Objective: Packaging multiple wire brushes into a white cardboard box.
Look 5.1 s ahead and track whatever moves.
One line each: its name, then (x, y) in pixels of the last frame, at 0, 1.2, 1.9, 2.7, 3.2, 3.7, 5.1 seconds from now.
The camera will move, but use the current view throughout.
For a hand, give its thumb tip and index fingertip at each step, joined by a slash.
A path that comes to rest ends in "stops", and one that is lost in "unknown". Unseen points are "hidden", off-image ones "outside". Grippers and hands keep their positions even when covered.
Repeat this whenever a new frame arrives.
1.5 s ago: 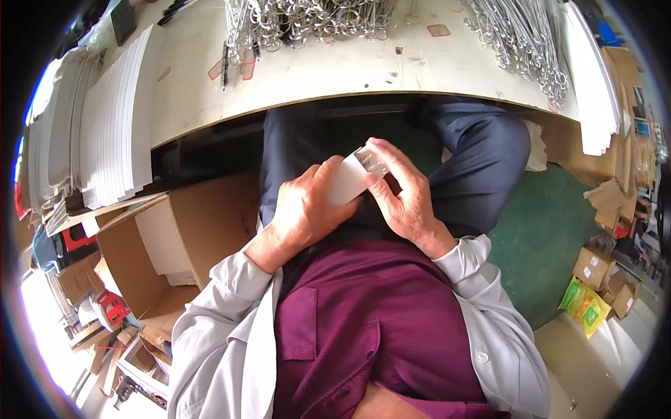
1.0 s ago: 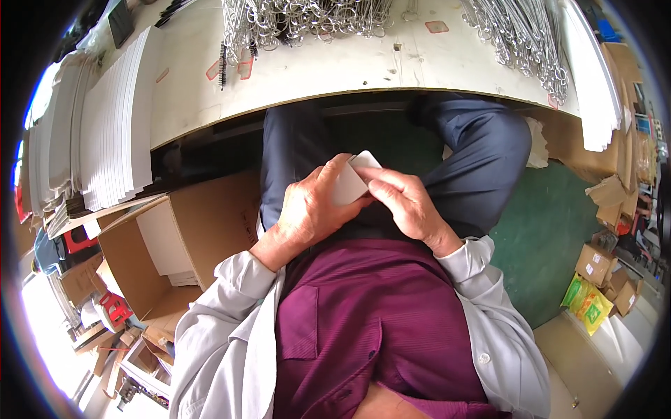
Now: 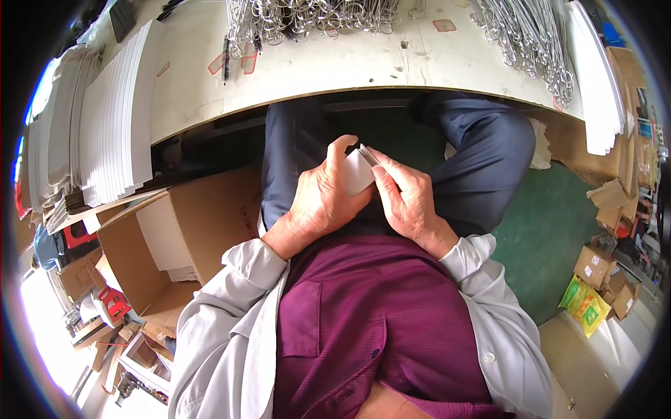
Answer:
long white cardboard box: (358, 172) (358, 173) (348, 166) (155, 111) (147, 106) stops
long white cardboard box: hidden hidden hidden hidden hidden (593, 74) (361, 94)
left hand: (370, 184)/(354, 144) (368, 180)/(352, 152) (358, 186)/(341, 149) (161, 73)/(149, 74) (213, 84)/(205, 67) (226, 84)/(221, 70) (393, 148)/(420, 87)
right hand: (372, 170)/(370, 151) (367, 158)/(366, 154) (362, 162)/(358, 137) (390, 63)/(389, 60) (507, 72)/(512, 66) (581, 127)/(599, 118) (459, 148)/(463, 99)

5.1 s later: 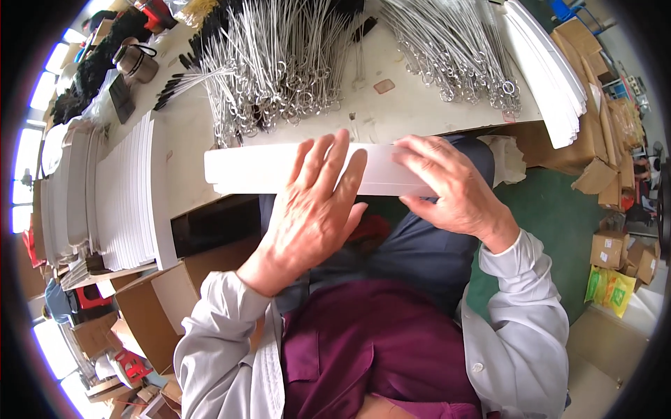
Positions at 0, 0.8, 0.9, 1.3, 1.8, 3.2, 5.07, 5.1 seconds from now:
long white cardboard box: (320, 170) (297, 198) (293, 202) (293, 209) (299, 212) (321, 197) (328, 156) (328, 161)
left hand: (356, 207)/(361, 154) (328, 200)/(329, 162) (325, 197)/(328, 165) (330, 212)/(331, 169) (334, 219)/(339, 181) (334, 216)/(327, 173) (265, 193)/(263, 158) (263, 199)/(261, 164)
right hand: (412, 192)/(401, 152) (373, 190)/(383, 160) (369, 190)/(380, 164) (375, 186)/(376, 173) (382, 184)/(376, 199) (365, 203)/(350, 164) (405, 144)/(402, 107) (408, 146)/(401, 112)

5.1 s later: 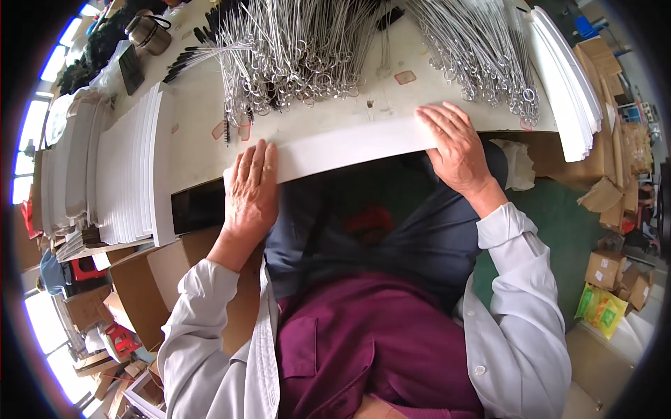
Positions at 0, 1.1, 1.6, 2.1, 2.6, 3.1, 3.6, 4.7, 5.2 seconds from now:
long white cardboard box: (341, 147) (346, 197) (344, 208) (341, 212) (348, 215) (347, 217) (350, 222) (340, 220) (337, 212)
left hand: (269, 180)/(271, 144) (350, 225)/(339, 177) (357, 222)/(350, 186) (360, 221)/(346, 188) (364, 222)/(347, 195) (359, 223)/(346, 200) (362, 232)/(348, 204) (354, 228)/(341, 200) (355, 218)/(341, 195)
right hand: (423, 141)/(421, 105) (367, 194)/(364, 193) (356, 208)/(354, 199) (355, 209)/(356, 193) (360, 201)/(361, 203) (361, 201)/(364, 208) (360, 207)/(365, 213) (349, 226)/(348, 200) (352, 213)/(347, 194)

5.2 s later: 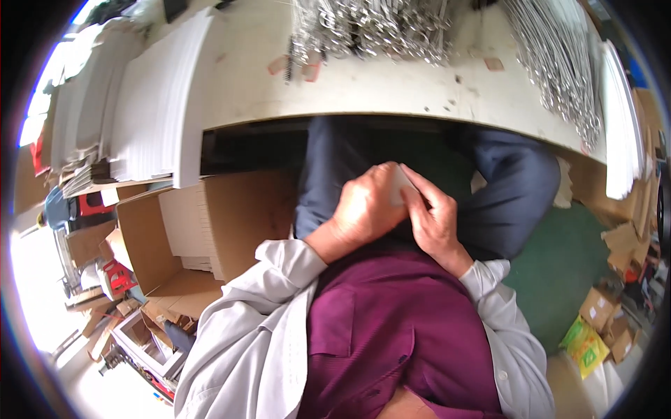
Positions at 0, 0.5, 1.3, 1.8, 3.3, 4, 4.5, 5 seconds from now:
long white cardboard box: (401, 185) (291, 153) (242, 102) stops
left hand: (405, 193)/(396, 166) (315, 158)/(283, 126) outside (310, 5)/(312, 7) unknown
right hand: (407, 188)/(405, 166) (447, 118)/(449, 106) (448, 94)/(448, 88) (448, 94)/(449, 88) (449, 95)/(449, 83) (321, 38)/(318, 6) (317, 41)/(312, 12) (312, 34)/outside

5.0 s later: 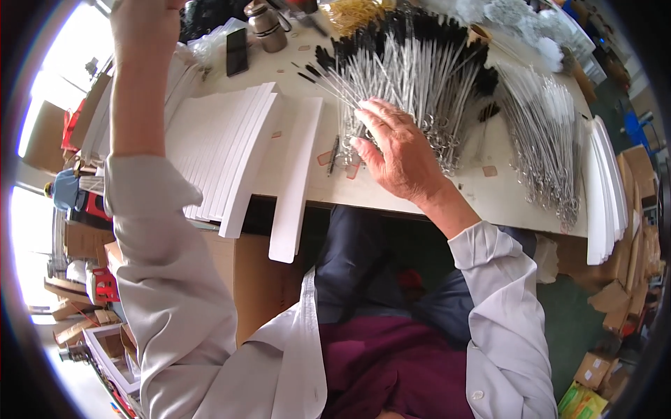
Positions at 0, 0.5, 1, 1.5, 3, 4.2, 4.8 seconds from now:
bunch of black wire brushes: (283, 10) (519, 163) (542, 189) (578, 183) (567, 178) (560, 151) (481, 155)
bunch of white wire brushes: hidden hidden hidden hidden hidden (517, 118) (474, 175)
left hand: outside (459, 177)/(446, 188) (468, 260)/(468, 263) (477, 259)/(475, 260) (547, 203)/(543, 203) outside (491, 64)/(488, 76)
right hand: (361, 140)/(367, 109) (555, 140)/(495, 110) (555, 198)/(525, 181) (565, 196)/(563, 200) (547, 211)/(539, 207) (554, 146)/(537, 145) (480, 182)/(447, 191)

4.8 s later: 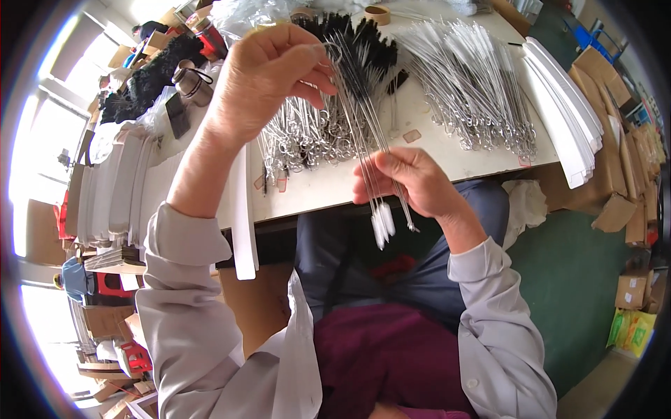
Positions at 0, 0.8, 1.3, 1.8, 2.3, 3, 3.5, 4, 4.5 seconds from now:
long white cardboard box: (242, 209) (242, 209) (247, 203) (244, 212) (229, 201) (198, 203) (212, 190) (220, 194) (247, 204)
bunch of black wire brushes: (375, 126) (354, 166) (343, 182) (333, 205) (323, 197) (319, 206) (317, 234) (326, 228) (346, 226)
bunch of white wire brushes: (362, 147) (350, 165) (339, 179) (330, 205) (320, 197) (316, 205) (315, 237) (323, 233) (344, 227)
left hand: (317, 46)/(326, 56) (317, 170)/(327, 158) (263, 223)/(237, 213) (246, 218)/(263, 217) (238, 191)/(248, 200) (212, 208)/(221, 192) (225, 179)/(228, 164) (243, 184)/(255, 171) (263, 190)/(281, 187)
right hand: (382, 150)/(358, 171) (373, 198)/(362, 200) (365, 208)/(356, 211) (361, 227)/(356, 230) (351, 218)/(353, 221) (350, 229)/(349, 229) (354, 252)/(354, 245) (356, 246)/(362, 244) (352, 241)/(355, 224)

